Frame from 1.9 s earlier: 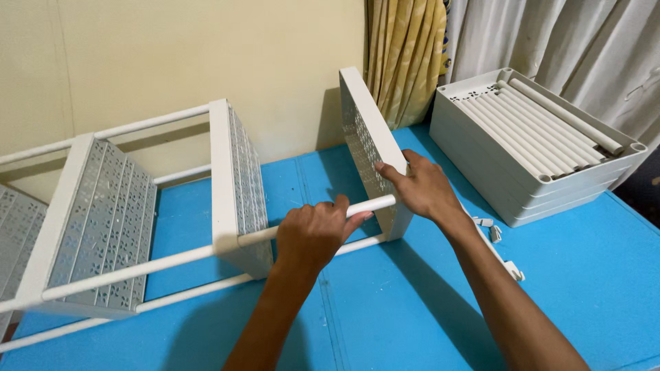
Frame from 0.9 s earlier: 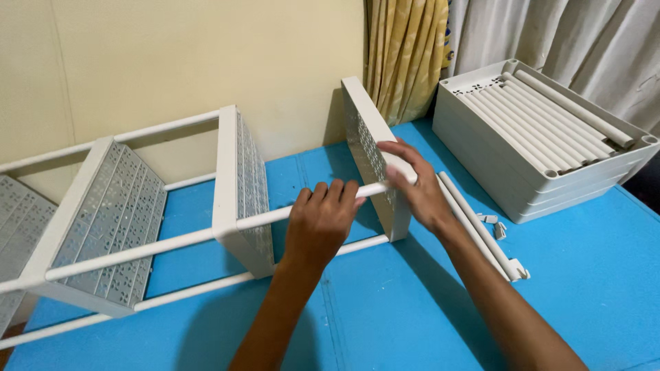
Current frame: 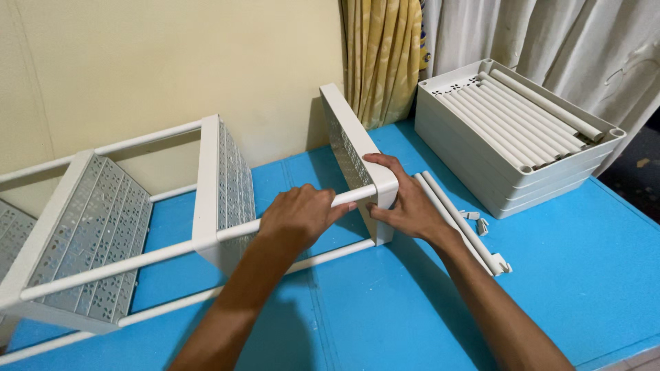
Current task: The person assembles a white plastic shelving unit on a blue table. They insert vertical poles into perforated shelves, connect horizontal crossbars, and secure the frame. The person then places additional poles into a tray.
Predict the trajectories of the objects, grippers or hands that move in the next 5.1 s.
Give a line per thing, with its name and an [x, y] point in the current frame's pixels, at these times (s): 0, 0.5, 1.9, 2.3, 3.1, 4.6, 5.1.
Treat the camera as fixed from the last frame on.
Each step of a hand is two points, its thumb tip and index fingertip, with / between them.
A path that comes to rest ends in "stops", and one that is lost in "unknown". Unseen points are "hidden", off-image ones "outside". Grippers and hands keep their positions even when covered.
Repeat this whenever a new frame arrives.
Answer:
white plastic shelving frame: [91, 242] [91, 242] [51, 245] [56, 245] [64, 245] [77, 239] [89, 240]
white plastic pole: [299, 213] [298, 212] [303, 208] [297, 208] [302, 207] [296, 203] [287, 206]
left hand: [351, 210]/[325, 215] [292, 232]/[274, 200] [242, 254]/[206, 214] [242, 254]/[205, 213] [242, 253]/[204, 215] [243, 251]/[204, 210] [237, 243]/[191, 205]
right hand: [372, 211]/[367, 157] [356, 213]/[376, 149] [257, 235]/[279, 231] [255, 243]/[284, 232] [249, 230]/[267, 222] [245, 235]/[261, 220] [356, 158]/[367, 136]

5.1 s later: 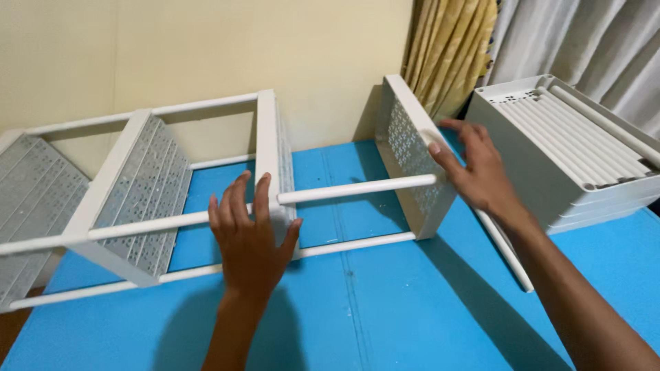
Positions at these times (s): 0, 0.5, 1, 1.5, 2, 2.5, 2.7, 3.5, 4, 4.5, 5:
white perforated shelf tray: [412, 153] [420, 147] [416, 144] [417, 148] [420, 144] [419, 146] [418, 146] [417, 146] [420, 145] [423, 149] [436, 141]
white plastic pole: [358, 189] [365, 188] [361, 203] [372, 207] [365, 197] [364, 205] [366, 206] [362, 203] [370, 210] [374, 230] [465, 207]
left hand: [301, 220]/[265, 176] [403, 189]/[394, 178] [411, 196]/[386, 183] [413, 193]/[385, 212] [396, 207]/[390, 174] [409, 203]/[379, 195] [413, 208]/[380, 205] [408, 195]/[386, 192] [425, 209]/[403, 204] [379, 196]/[390, 217] [470, 199]/[471, 188]
right hand: [428, 149]/[437, 128] [424, 147]/[436, 139] [417, 149]/[414, 144] [417, 154]/[416, 145] [420, 147]/[419, 144] [420, 152]/[417, 146] [420, 153]/[417, 146] [420, 150]/[420, 147] [421, 151]/[421, 147] [435, 124]/[435, 136] [465, 255]/[465, 226]

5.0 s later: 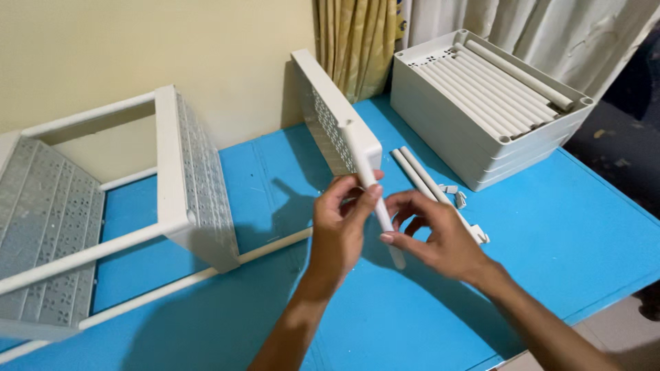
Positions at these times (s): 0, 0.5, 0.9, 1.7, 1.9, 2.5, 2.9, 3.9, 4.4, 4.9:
white plastic shelving frame: [46, 235] [46, 235] [46, 235] [46, 235] outside outside outside outside outside outside
white perforated shelf tray: [333, 122] [333, 122] [333, 122] [338, 135] [335, 134] [332, 107] [330, 98] [313, 109] [300, 122] [307, 125]
white plastic pole: [373, 196] [429, 213] [423, 207] [421, 213] stops
white plastic pole: [289, 241] [289, 241] [303, 238] [296, 238] [290, 237] [277, 209] [277, 197] [275, 202] [273, 207] [287, 209]
left hand: [378, 186]/[382, 174] [336, 226]/[331, 216] [311, 245]/[303, 231] [304, 241]/[300, 228] [302, 238]/[298, 225] [313, 211]/[276, 200] [312, 197]/[278, 195] [277, 218]/[270, 196] [213, 235]/[180, 229] [223, 241]/[191, 242]
right hand: [387, 240]/[387, 211] [428, 223]/[432, 212] [418, 217]/[428, 196] [355, 205]/[378, 174] [352, 193]/[371, 164] [346, 140]/[371, 107] [356, 132]/[363, 111] [301, 195]/[302, 184] [290, 198]/[291, 191] [249, 216]/[272, 212]

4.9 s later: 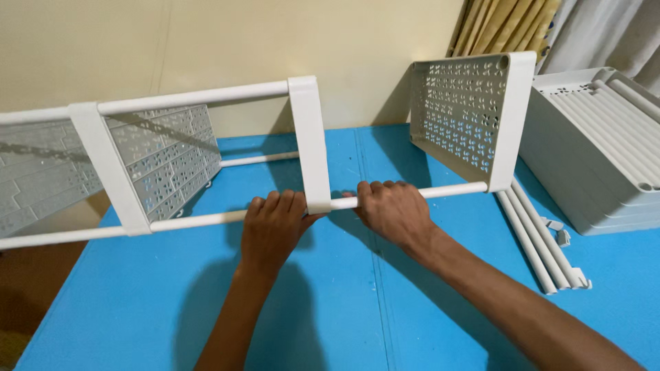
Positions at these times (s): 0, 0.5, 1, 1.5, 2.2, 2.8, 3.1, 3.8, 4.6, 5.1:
white plastic shelving frame: [150, 165] [151, 163] [147, 169] [155, 166] [155, 169] [149, 167] [172, 162] [193, 166] [204, 164] [206, 165]
white perforated shelf tray: [466, 118] [469, 119] [469, 118] [471, 116] [471, 114] [481, 121] [487, 130] [486, 144] [479, 144] [479, 144]
white plastic pole: [408, 195] [414, 195] [410, 197] [412, 200] [415, 198] [421, 200] [423, 217] [417, 236] [413, 238] [409, 240]
left hand: [322, 214]/[297, 208] [322, 215]/[298, 204] [322, 216]/[297, 208] [322, 215]/[298, 215] [323, 217]/[298, 218] [312, 218]/[290, 213] [330, 221]/[312, 214] [332, 224]/[326, 214] [316, 236]/[318, 217] [414, 253]/[409, 229]
right hand: [350, 197]/[372, 199] [366, 213]/[378, 212] [360, 214]/[373, 205] [355, 205]/[361, 204] [361, 224]/[366, 220] [369, 222]/[373, 215] [376, 237]/[379, 234] [369, 253]/[375, 252] [411, 262]/[409, 240] [477, 229]/[517, 205]

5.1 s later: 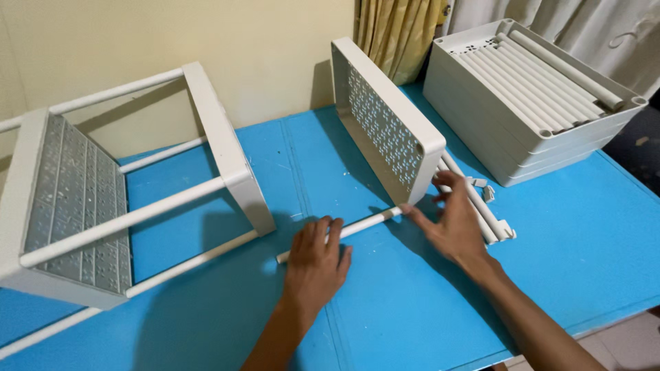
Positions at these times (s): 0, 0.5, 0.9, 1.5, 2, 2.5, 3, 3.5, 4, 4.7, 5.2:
white perforated shelf tray: [385, 124] [388, 126] [385, 131] [386, 137] [383, 135] [375, 135] [380, 135] [380, 133] [372, 135] [378, 133] [370, 133]
white plastic pole: [339, 234] [332, 236] [332, 248] [331, 254] [331, 255] [327, 254] [329, 252] [324, 252] [325, 255] [325, 253] [330, 262]
left hand: [348, 246]/[339, 222] [363, 234]/[353, 225] [376, 240]/[351, 239] [369, 239]/[351, 249] [383, 246]/[366, 240] [387, 237]/[361, 252] [387, 234]/[362, 233] [379, 238]/[360, 235] [386, 237]/[364, 251] [374, 245]/[357, 228] [374, 240]/[356, 256]
right hand: [405, 209]/[439, 177] [403, 199]/[424, 177] [402, 204]/[416, 191] [397, 211]/[416, 196] [399, 208]/[415, 190] [395, 209]/[410, 190] [399, 202]/[414, 183] [393, 204]/[409, 190] stops

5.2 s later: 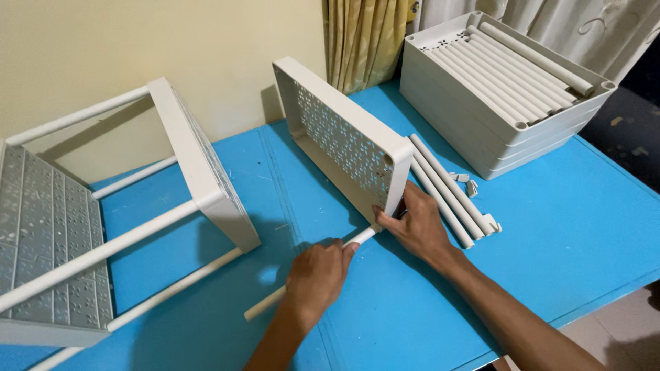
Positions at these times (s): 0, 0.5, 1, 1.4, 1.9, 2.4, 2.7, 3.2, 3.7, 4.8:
white perforated shelf tray: [343, 140] [357, 142] [347, 156] [347, 165] [347, 179] [349, 185] stops
white plastic pole: [439, 199] [439, 199] [439, 199] [439, 199] [439, 199] [439, 199] [439, 199] [443, 181] [442, 179] [395, 188]
white plastic pole: [311, 272] [321, 269] [301, 249] [305, 241] [298, 244] [307, 232] [340, 200] [349, 195] [354, 190] [357, 182]
white plastic pole: [447, 192] [447, 192] [447, 192] [447, 192] [447, 192] [447, 192] [447, 192] [447, 192] [449, 178] [411, 183]
white plastic pole: [452, 184] [452, 184] [452, 184] [452, 184] [452, 184] [452, 184] [452, 184] [452, 184] [456, 177] [418, 178]
left hand: [355, 247]/[338, 264] [340, 241]/[334, 274] [332, 224]/[311, 221] [326, 219]/[309, 207] [316, 220]/[301, 204] [318, 203]/[308, 187] [342, 179]/[330, 171] [349, 176]/[325, 165] [353, 175]/[325, 160] [389, 182]/[389, 186]
right hand: [374, 211]/[388, 195] [384, 203]/[391, 191] [370, 222]/[376, 204] [368, 232]/[373, 226] [400, 199]/[409, 178] [410, 214]/[414, 194] [420, 196]/[432, 185] [444, 198]/[457, 172] [436, 199]/[465, 172] [401, 199]/[397, 186]

